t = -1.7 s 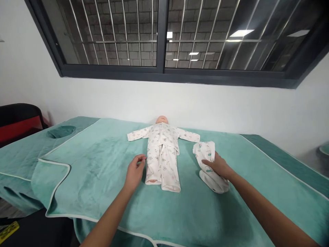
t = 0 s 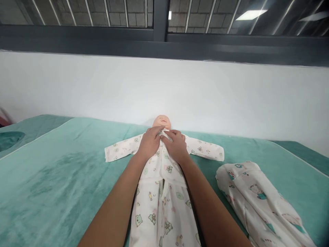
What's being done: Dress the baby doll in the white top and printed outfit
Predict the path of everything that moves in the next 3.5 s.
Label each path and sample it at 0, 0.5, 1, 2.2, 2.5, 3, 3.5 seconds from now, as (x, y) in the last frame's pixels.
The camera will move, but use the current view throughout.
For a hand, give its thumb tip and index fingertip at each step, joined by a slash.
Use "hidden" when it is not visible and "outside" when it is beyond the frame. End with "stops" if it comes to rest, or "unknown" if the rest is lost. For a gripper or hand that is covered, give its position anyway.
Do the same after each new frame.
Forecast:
left hand: (158, 135)/(166, 127) (156, 136)/(163, 126) (157, 136)/(165, 128) (159, 141)/(165, 135) (158, 141)/(165, 134) (158, 143)/(166, 138) (158, 156)/(165, 148)
right hand: (163, 136)/(162, 132) (166, 131)/(165, 134) (169, 129)/(167, 131) (163, 140)/(166, 140) (167, 140)/(166, 141) (170, 139)/(169, 141) (167, 152)/(171, 152)

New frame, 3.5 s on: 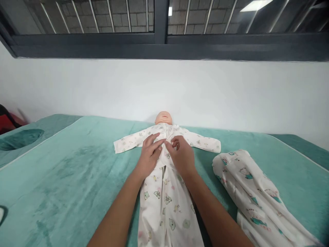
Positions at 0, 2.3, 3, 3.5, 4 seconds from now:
white baby top with pale animal print: (166, 143) (184, 144) (142, 145) (141, 148) (145, 151)
left hand: (161, 146)/(166, 140) (128, 136)/(129, 130) (137, 131)/(138, 131) (136, 130)/(138, 128) (135, 137)/(139, 128)
right hand: (168, 142)/(172, 143) (222, 137)/(220, 134) (151, 133)/(149, 130) (143, 136)/(141, 133) (150, 133)/(151, 128)

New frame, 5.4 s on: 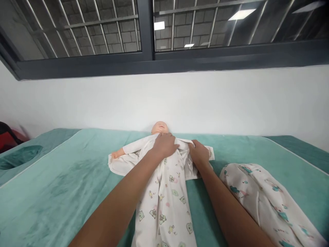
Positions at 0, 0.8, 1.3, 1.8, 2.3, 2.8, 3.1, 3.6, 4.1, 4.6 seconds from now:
baby doll: (164, 148) (153, 145) (150, 144) (152, 146) (155, 155) stops
white baby top with pale animal print: (187, 158) (184, 161) stops
white baby pants with pale animal print: (166, 199) (166, 199) (166, 199) (166, 199) (151, 194) (152, 207) (153, 218) (153, 230) outside outside
left hand: (175, 145)/(173, 142) (170, 141)/(172, 137) (167, 141)/(170, 137) (174, 145)/(174, 140) (146, 145)/(145, 142) (146, 156)/(141, 157) (142, 163)/(138, 163) (133, 182)/(128, 185) (133, 217)/(126, 218) outside/(129, 229)
right hand: (192, 143)/(190, 144) (196, 143)/(193, 143) (197, 144)/(196, 140) (201, 141)/(202, 138) (164, 148)/(165, 140) (159, 153)/(166, 155) (164, 159)/(174, 164) (166, 177)/(173, 181) (167, 208)/(175, 213) outside/(166, 228)

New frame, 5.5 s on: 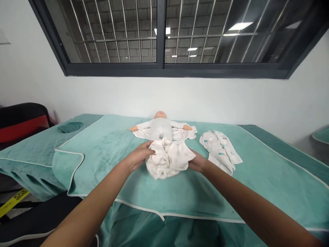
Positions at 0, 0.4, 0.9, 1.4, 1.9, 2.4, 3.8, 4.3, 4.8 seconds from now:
baby doll: (161, 131) (161, 131) (161, 131) (161, 131) (161, 131) (161, 131) (130, 118) (121, 124) (121, 124)
white baby top with pale animal print: (179, 134) (179, 134) (179, 134) (179, 134) (179, 134) (179, 134) (179, 134) (179, 134) (159, 133)
white baby pants with pale animal print: (167, 159) (165, 162) (171, 129) (158, 139) (146, 129) (136, 161) (141, 156) (141, 156) (143, 164)
left hand: (159, 154)/(162, 146) (146, 163)/(161, 153) (153, 94)/(149, 95) (163, 122)/(169, 129) (140, 116)/(142, 116) (143, 144)/(140, 140) unknown
right hand: (178, 151)/(174, 153) (183, 158)/(178, 150) (168, 99)/(183, 97) (164, 78)/(170, 88) (162, 128)/(169, 131) (162, 148)/(159, 145) (134, 106)/(132, 106) (145, 117)/(149, 122) (159, 138)/(161, 138)

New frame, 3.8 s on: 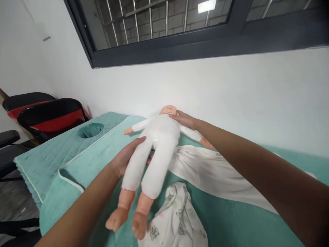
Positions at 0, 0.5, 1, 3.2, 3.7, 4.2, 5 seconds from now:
baby doll: (160, 134) (145, 140) stops
white baby top with pale animal print: (216, 173) (216, 173) (234, 200) hidden hidden hidden hidden
white baby pants with pale animal print: (175, 221) (175, 221) outside hidden hidden hidden hidden
right hand: (170, 116)/(165, 113) (185, 132)/(189, 140) (229, 210)/(231, 206) outside outside outside unknown

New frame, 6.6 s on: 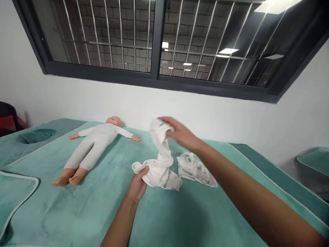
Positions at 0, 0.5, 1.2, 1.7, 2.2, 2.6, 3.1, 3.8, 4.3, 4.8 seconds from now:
white baby top with teal print: (160, 165) (156, 179) (150, 196) (169, 181) (163, 169) (150, 178) (157, 191) (154, 163) (155, 163) (154, 160)
white baby pants with teal print: (195, 170) (208, 168) (219, 176) stops
right hand: (167, 132)/(161, 120) (200, 168)/(191, 161) (152, 171)/(153, 168) (188, 161)/(191, 161) (201, 157)/(190, 151) (172, 195)/(162, 175) (197, 158)/(191, 162) (178, 148)/(174, 146) (158, 153)/(162, 146) (159, 150)/(161, 144)

